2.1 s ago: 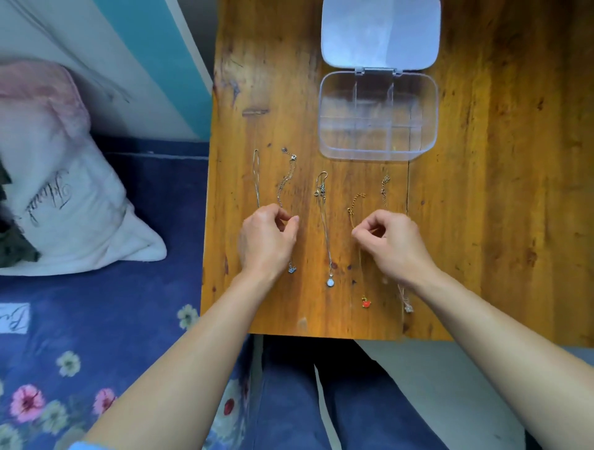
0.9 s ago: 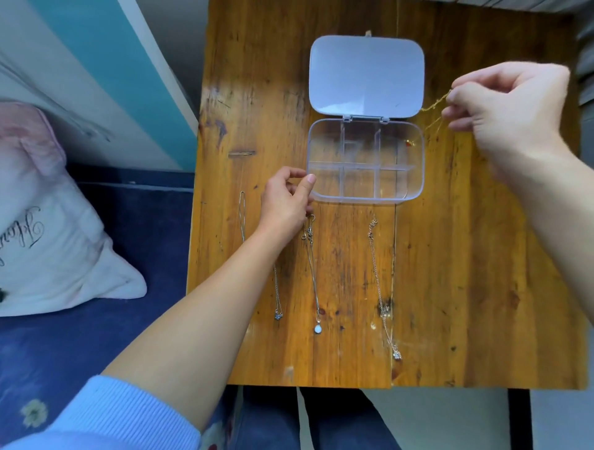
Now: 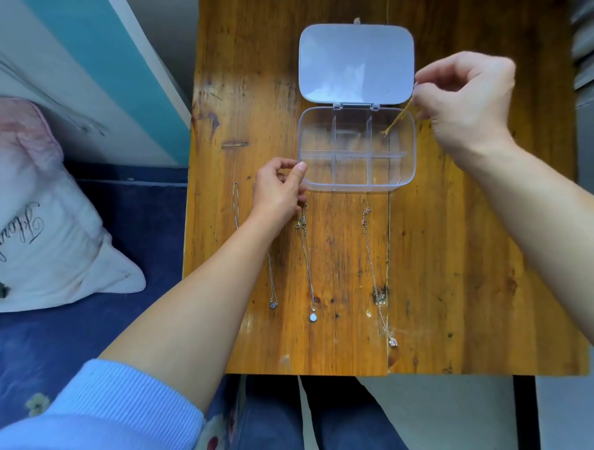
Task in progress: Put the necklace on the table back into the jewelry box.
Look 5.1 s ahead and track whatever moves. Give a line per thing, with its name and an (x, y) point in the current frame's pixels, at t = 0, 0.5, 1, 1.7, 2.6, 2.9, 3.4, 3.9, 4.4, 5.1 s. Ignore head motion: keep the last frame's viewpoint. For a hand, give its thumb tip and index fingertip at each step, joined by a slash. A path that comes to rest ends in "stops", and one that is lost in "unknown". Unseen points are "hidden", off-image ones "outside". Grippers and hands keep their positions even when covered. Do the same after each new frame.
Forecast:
gold necklace with red pendant: (397, 119) (378, 143) stops
pale rose-gold necklace: (373, 275) (373, 275) (369, 274) (394, 173) (388, 174) stops
silver necklace with oval pendant: (307, 260) (307, 260) (307, 260) (307, 260) (307, 260) (307, 260) (307, 254) (331, 183) (322, 183) (317, 182)
left hand: (301, 162)/(298, 164) (302, 162)/(298, 167) (302, 162)/(298, 168) (301, 162)/(298, 171) (303, 162)/(299, 176) (307, 186)/(295, 199) (303, 252)/(299, 261) (324, 172)/(323, 180) (314, 163)/(315, 158) (266, 253)/(254, 256)
right hand: (421, 84)/(416, 73) (414, 146)/(407, 139) (367, 276)/(372, 287) (415, 137)/(416, 136) (397, 151)/(397, 145) (386, 210)/(384, 202) (375, 252)/(386, 221) stops

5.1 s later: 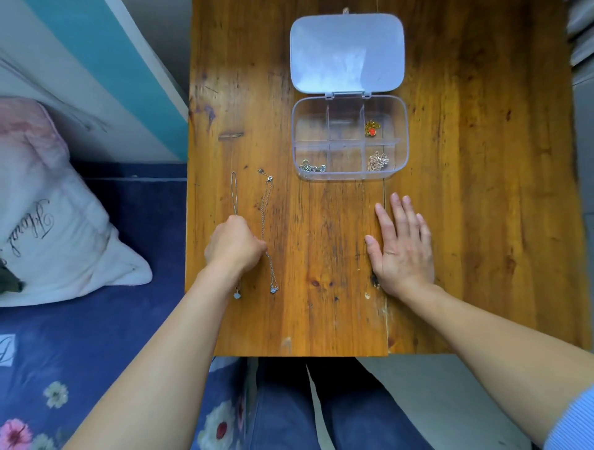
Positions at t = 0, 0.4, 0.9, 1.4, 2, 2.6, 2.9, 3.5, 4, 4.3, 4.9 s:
silver necklace with small blue pendant: (265, 234) (276, 218) (333, 90) (315, 124) (306, 138) (305, 141) (303, 143) (301, 144) (306, 134) stops
silver necklace with white pendant: (235, 204) (235, 204) (235, 204) (235, 204) (237, 225) (232, 228) (231, 227) (231, 226) (230, 226) (231, 227) (233, 231)
left hand: (265, 240)/(253, 243) (276, 217)/(271, 224) (313, 60)/(319, 61) (310, 103)/(308, 103) (235, 144)/(238, 146) (232, 163)/(226, 168) (235, 164)/(225, 169) (235, 163)/(224, 169) (237, 164)/(225, 170) (235, 163)/(225, 170) (232, 174)/(227, 180)
right hand: (371, 236)/(382, 205) (373, 235)/(382, 205) (375, 235)/(382, 206) (374, 235)/(382, 206) (365, 228)/(372, 207) (299, 141)/(305, 129) (303, 136)/(306, 138) (301, 135)/(301, 134) (308, 120)/(306, 121) (266, 207)/(267, 207) (244, 281)/(249, 286)

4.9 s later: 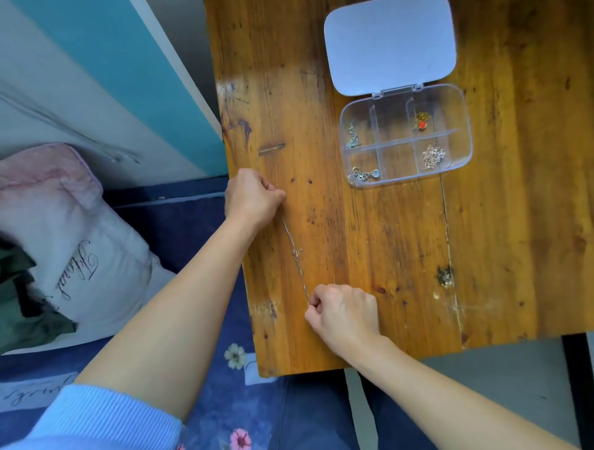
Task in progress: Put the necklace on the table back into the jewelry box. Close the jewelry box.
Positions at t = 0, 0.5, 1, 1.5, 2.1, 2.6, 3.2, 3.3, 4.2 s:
silver necklace with white pendant: (296, 252) (297, 255) (396, 215) outside outside outside stops
clear plastic jewelry box with lid: (402, 113) (402, 113) (402, 113) (402, 113) (402, 113) (402, 113) (399, 115) (399, 115) (397, 140)
left hand: (280, 191)/(276, 198) (274, 189)/(273, 197) (354, 151)/(348, 138) outside outside (503, 72)/(491, 74) (347, 92)/(347, 81) (345, 90)/(345, 80) (357, 139)/(333, 113)
right hand: (310, 299)/(314, 302) (312, 298)/(320, 304) (415, 266)/(416, 261) outside outside (580, 148)/(580, 160) (443, 52)/(469, 19) (444, 59)/(457, 29) (465, 151)/(460, 118)

